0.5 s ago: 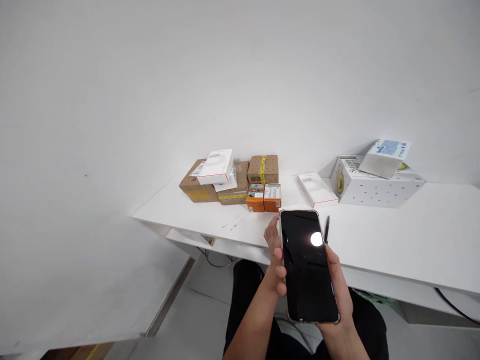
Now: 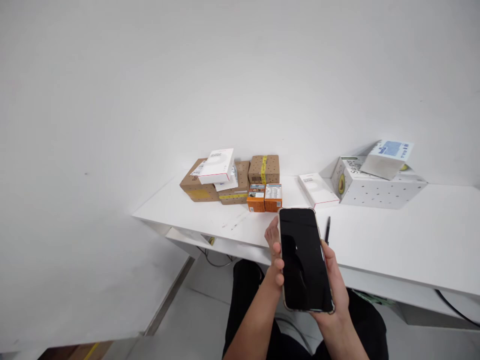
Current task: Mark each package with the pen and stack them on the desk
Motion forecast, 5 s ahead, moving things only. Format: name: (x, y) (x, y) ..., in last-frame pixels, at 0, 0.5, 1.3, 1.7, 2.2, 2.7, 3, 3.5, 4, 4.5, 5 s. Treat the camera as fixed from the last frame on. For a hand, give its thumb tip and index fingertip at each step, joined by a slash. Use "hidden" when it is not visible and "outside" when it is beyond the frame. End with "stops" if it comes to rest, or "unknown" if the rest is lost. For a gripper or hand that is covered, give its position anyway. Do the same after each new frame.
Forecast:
smartphone with patterned case: (305, 260) (318, 253) (366, 244) stops
white and blue tissue pack: hidden (287, 218) (298, 226) (314, 211) (328, 185) stops
small orange box: (273, 197) (273, 197) (273, 197) (273, 197) (273, 197) (274, 197) (277, 203) (289, 232) (287, 227) stops
right hand: (315, 240)/(285, 236) (330, 239)/(303, 230) (339, 228)/(340, 225) (328, 216)/(325, 205) (338, 204)/(344, 199) (280, 199)/(277, 197) (289, 210)/(284, 208) (303, 247)/(305, 234) (297, 234)/(302, 220) (302, 234)/(296, 227) (303, 237)/(303, 233)

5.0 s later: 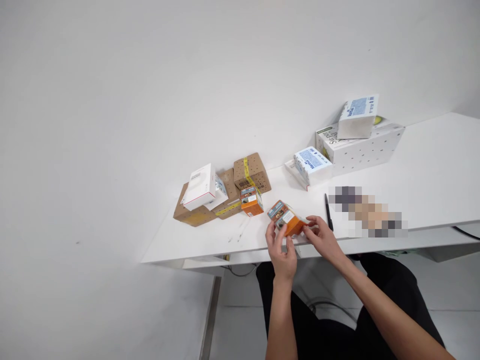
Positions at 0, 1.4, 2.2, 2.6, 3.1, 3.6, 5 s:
black pen: (329, 212) (329, 212) (340, 204) (316, 192) (309, 194) (301, 196) (306, 213)
left hand: (286, 237)/(282, 224) (298, 232)/(277, 212) (302, 229)/(279, 206) (305, 229)/(284, 212) (305, 229)/(283, 211) (304, 229)/(283, 211) (301, 227)/(278, 207)
right hand: (304, 226)/(304, 221) (311, 220)/(305, 221) (332, 204)/(334, 205) (296, 192)/(298, 193) (294, 193)/(294, 203) (289, 195)/(294, 207) (332, 205)/(328, 194)

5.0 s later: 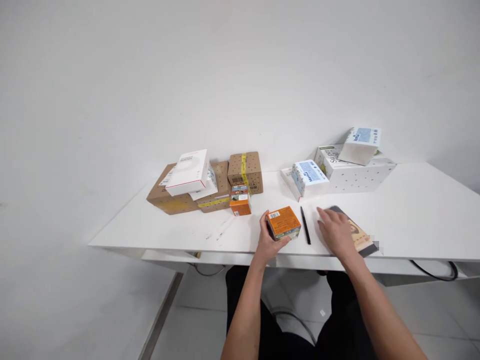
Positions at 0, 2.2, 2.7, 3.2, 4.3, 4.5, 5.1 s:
smartphone with patterned case: (354, 231) (296, 262) (295, 260) (303, 257) (348, 236) stops
small orange box: (283, 224) hidden hidden (274, 223) (288, 232) (289, 231) (318, 166)
right hand: (321, 221)/(318, 209) (301, 243)/(275, 240) (301, 243)/(275, 238) (310, 240)/(285, 234) (287, 241)/(292, 213) (286, 242)/(290, 218) (309, 176)/(327, 159)

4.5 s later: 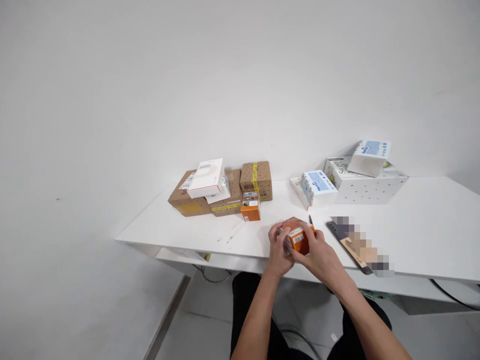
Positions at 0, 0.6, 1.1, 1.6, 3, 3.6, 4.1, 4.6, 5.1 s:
small orange box: (298, 237) (327, 176) stops
dotted brown cardboard box with yellow tape: (256, 179) (256, 179) (258, 177) (265, 164) (282, 232) (285, 228) (285, 229) (288, 230) (288, 233)
left hand: (298, 248)/(288, 229) (283, 221)/(280, 210) (275, 179)/(258, 171) (273, 169)/(262, 161) (275, 263)/(253, 240) (271, 258)/(259, 242) (260, 237)/(258, 225) (269, 261)/(262, 251) (266, 262)/(255, 247)
right hand: (295, 248)/(298, 224) (318, 185)/(335, 169) (337, 221)/(354, 201) (352, 273)/(360, 253) (305, 258)/(304, 234) (308, 259)/(309, 247) (313, 247)/(309, 231) (316, 255)/(312, 249) (317, 261)/(311, 255)

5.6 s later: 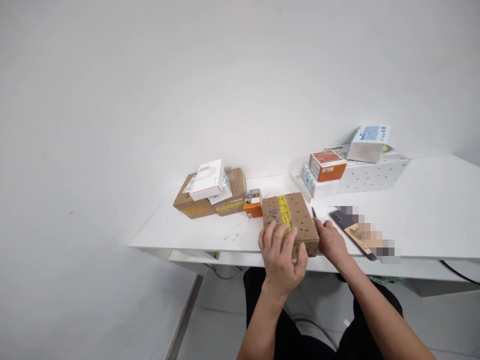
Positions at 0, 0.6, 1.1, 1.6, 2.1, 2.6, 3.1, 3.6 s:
black pen: (316, 217) (335, 212) (317, 202) (297, 196) (286, 195) (281, 196) (309, 221) (310, 222)
left hand: (300, 246)/(298, 230) (313, 241)/(305, 224) (320, 239)/(302, 220) (317, 238)/(299, 221) stops
right hand: (315, 231)/(312, 220) (336, 214)/(334, 208) (319, 191)/(312, 187) (299, 190)/(298, 196) (296, 191)/(298, 198) (297, 190)/(298, 199) (323, 213)/(316, 206) (340, 225)/(350, 214)

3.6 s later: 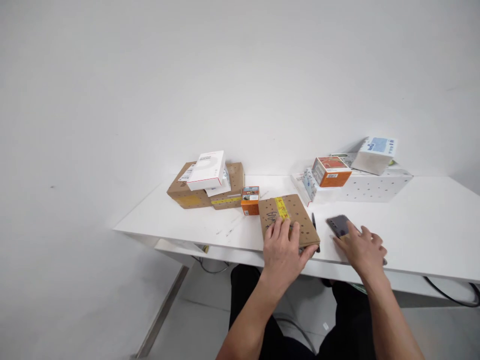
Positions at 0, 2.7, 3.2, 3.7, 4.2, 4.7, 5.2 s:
smartphone with patterned case: (353, 238) (291, 233) (333, 228) (358, 232) stops
small orange box: (251, 200) (251, 200) (251, 200) (251, 200) (251, 200) (252, 198) (279, 233)
dotted brown cardboard box with yellow tape: (288, 222) (265, 206) (285, 221) (290, 219) (284, 178) stops
left hand: (314, 245)/(298, 225) (295, 243)/(285, 222) (307, 246)/(302, 222) (291, 242)/(296, 217) (286, 188)/(288, 173) (263, 201)/(250, 191) (279, 248)/(272, 231)
right hand: (337, 233)/(347, 223) (303, 220)/(276, 213) (346, 218)/(320, 208) (344, 232)/(350, 225) (330, 232)/(327, 228) (338, 232)/(334, 232) (338, 232)/(333, 233)

